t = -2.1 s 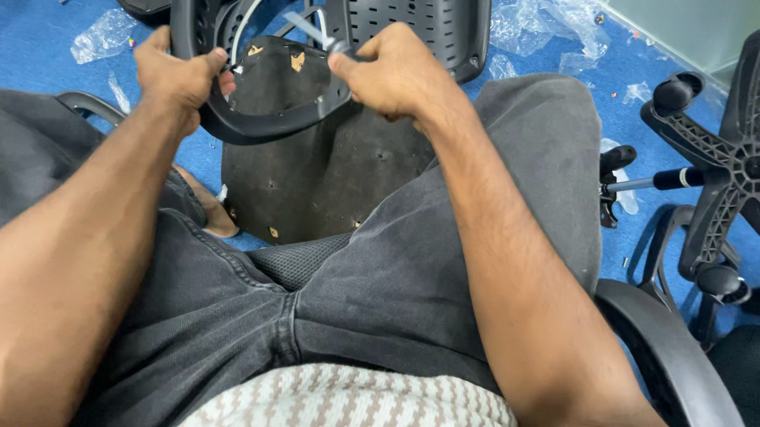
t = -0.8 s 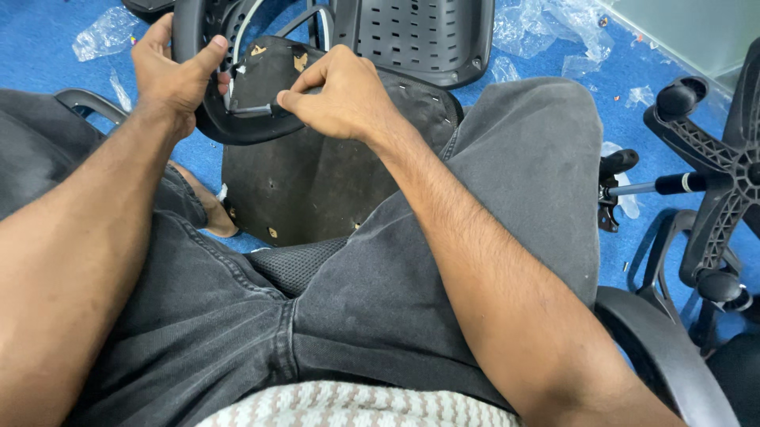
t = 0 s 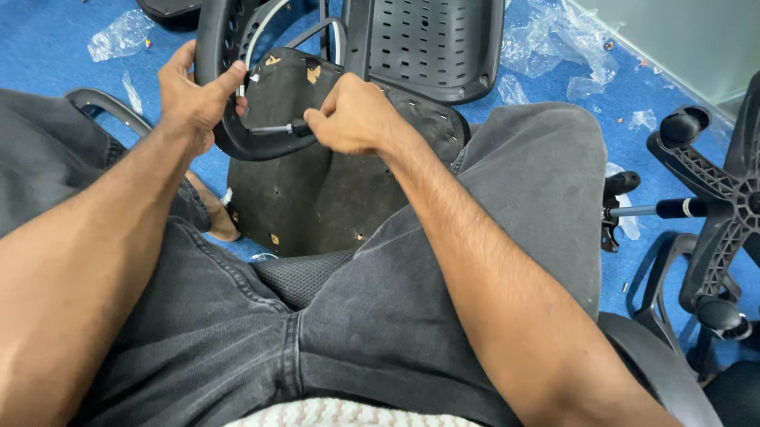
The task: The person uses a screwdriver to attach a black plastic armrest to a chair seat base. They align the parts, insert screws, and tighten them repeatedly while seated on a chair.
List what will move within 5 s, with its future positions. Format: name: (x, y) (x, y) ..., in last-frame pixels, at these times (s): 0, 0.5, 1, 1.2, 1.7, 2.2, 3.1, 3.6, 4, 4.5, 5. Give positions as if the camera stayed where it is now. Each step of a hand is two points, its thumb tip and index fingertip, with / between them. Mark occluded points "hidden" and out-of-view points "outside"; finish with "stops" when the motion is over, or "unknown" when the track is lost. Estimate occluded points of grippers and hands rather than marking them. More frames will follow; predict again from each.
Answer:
left hand: (243, 63)/(223, 46) (247, 71)/(225, 53) (248, 72)/(225, 54) (248, 72)/(225, 52) (243, 70)/(223, 57) (248, 71)/(224, 55) (242, 85)/(221, 70) (244, 85)/(224, 70) stops
right hand: (310, 116)/(332, 133) (303, 131)/(304, 116) (312, 108)/(318, 126) (335, 109)/(341, 140) (314, 124)/(308, 109) (327, 102)/(349, 109) (308, 113)/(322, 76) (305, 96)/(330, 65) (306, 95)/(324, 78) (323, 82)/(346, 99) (321, 77)/(337, 78)

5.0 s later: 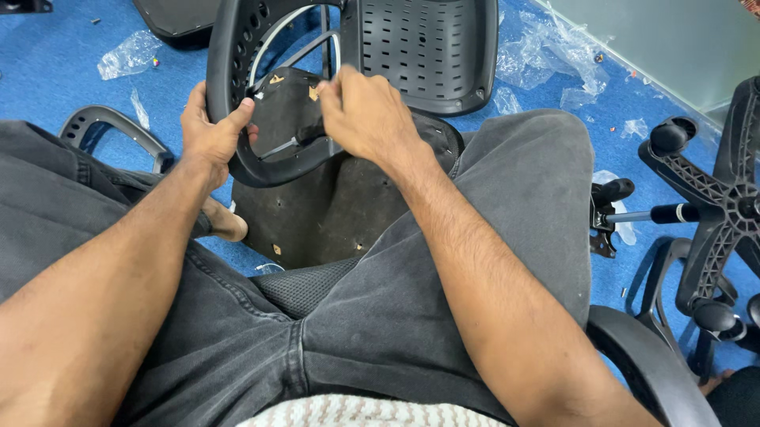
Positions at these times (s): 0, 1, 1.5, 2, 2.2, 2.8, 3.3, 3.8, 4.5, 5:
black-handled screwdriver: (306, 135) (304, 129) (309, 136) (310, 131) (316, 133) (309, 123) (331, 92) (300, 157) stops
right hand: (321, 92)/(337, 92) (309, 118)/(317, 83) (326, 129)/(335, 91) (326, 127)/(329, 96) (323, 101)/(351, 116) (317, 104)/(329, 98) (345, 38)/(349, 65) (272, 156)/(279, 153) (272, 160)/(279, 154) (272, 151)/(282, 156)

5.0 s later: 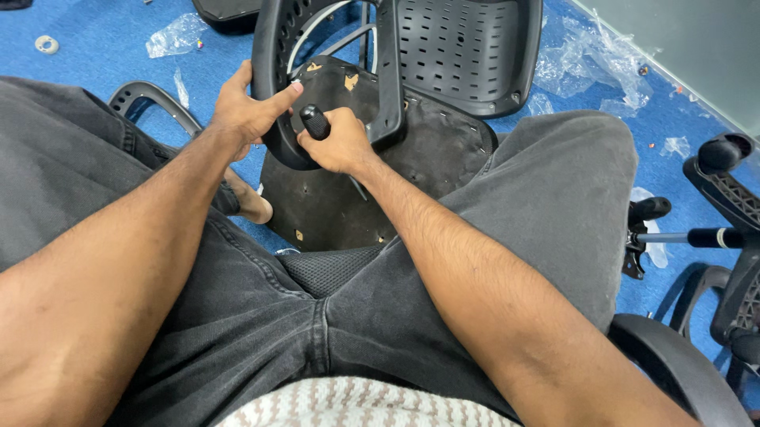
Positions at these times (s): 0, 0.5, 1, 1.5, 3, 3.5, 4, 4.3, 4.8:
black-handled screwdriver: (330, 142) (320, 133) (314, 126) (319, 128) (328, 121) (352, 100) (348, 96) (346, 97) (349, 102)
left hand: (298, 90)/(274, 70) (300, 86)/(279, 73) (301, 88)/(275, 67) (300, 86)/(281, 75) (297, 90)/(276, 74) (293, 94)/(268, 77) (290, 95)/(265, 78) (290, 95)/(264, 78) (290, 96)/(270, 85)
right hand: (302, 137)/(310, 143) (302, 134)/(306, 135) (298, 132)/(313, 138) (303, 137)/(313, 137) (314, 124)/(313, 95) (345, 74)/(375, 40) (351, 72)/(382, 45) (351, 71)/(383, 44) (352, 74)/(389, 48)

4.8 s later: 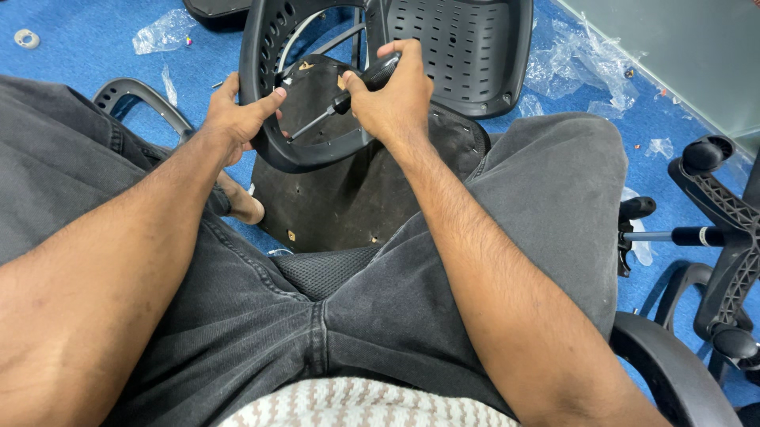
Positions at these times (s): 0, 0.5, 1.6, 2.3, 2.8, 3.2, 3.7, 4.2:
right hand: (346, 74)/(384, 47) (355, 55)/(373, 71) (353, 81)/(374, 76) (348, 74)/(359, 61) (353, 65)/(377, 75) (349, 67)/(378, 69) (360, 64)/(371, 71) (363, 59)/(371, 71)

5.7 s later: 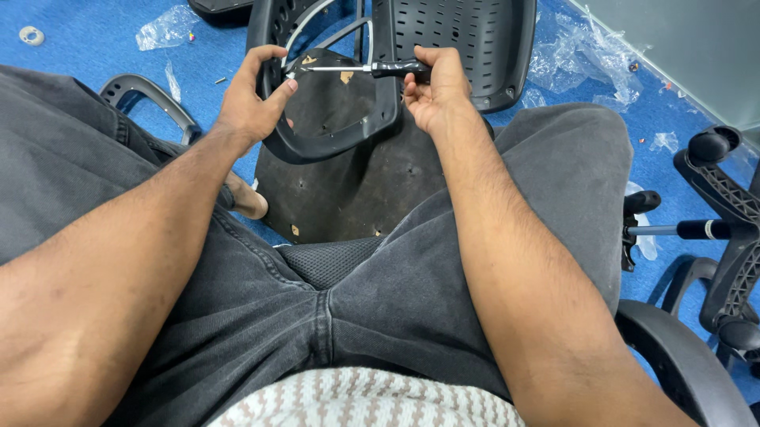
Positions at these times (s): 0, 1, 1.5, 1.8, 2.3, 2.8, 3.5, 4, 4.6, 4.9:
black plastic loop armrest: (273, 42) (273, 41) (268, 39) (269, 36) (260, 43) (279, 74) (367, 148) (362, 138) (302, 80) (304, 58)
black-handled screwdriver: (378, 69) (373, 65) (382, 119) (306, 132) (292, 110) (295, 114) hidden hidden (324, 141) (358, 122)
left hand: (295, 86)/(284, 53) (293, 69)/(288, 70) (288, 56)/(288, 66) (287, 64)/(284, 68) (235, 55)/(242, 60) (280, 151)/(283, 153) unknown
right hand: (419, 48)/(420, 59) (413, 46)/(411, 61) (398, 51)/(393, 60) (281, 156)/(289, 118) (260, 129)/(289, 136) (269, 125)/(299, 131) (278, 174)/(299, 173) (274, 146)/(296, 147) (300, 154)/(317, 161) (335, 128)/(331, 118)

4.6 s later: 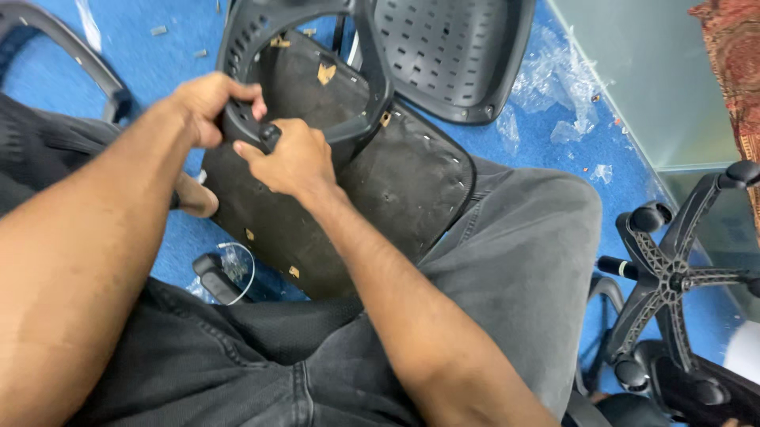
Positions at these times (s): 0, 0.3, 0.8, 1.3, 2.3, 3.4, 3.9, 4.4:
black plastic loop armrest: (252, 42) (257, 19) (350, 36) (339, 66) (320, 42) (170, 65) (167, 87) (197, 100)
black-handled screwdriver: (271, 134) (318, 128) (410, 171) (367, 184) (376, 169) (356, 195) (329, 180) (328, 176)
left hand: (264, 82)/(263, 95) (256, 72)/(256, 79) (342, 86)/(306, 6) (355, 198)/(358, 145) (339, 134)/(298, 108) (213, 78)/(163, 86) (237, 125)/(197, 120) (250, 163)/(215, 143)
right hand: (237, 147)/(258, 156) (287, 131)/(284, 115) (398, 62)/(389, 101) (382, 121)/(392, 136) (373, 76)/(365, 108) (329, 134)/(332, 151) (330, 162)/(340, 151) (329, 158)/(347, 143)

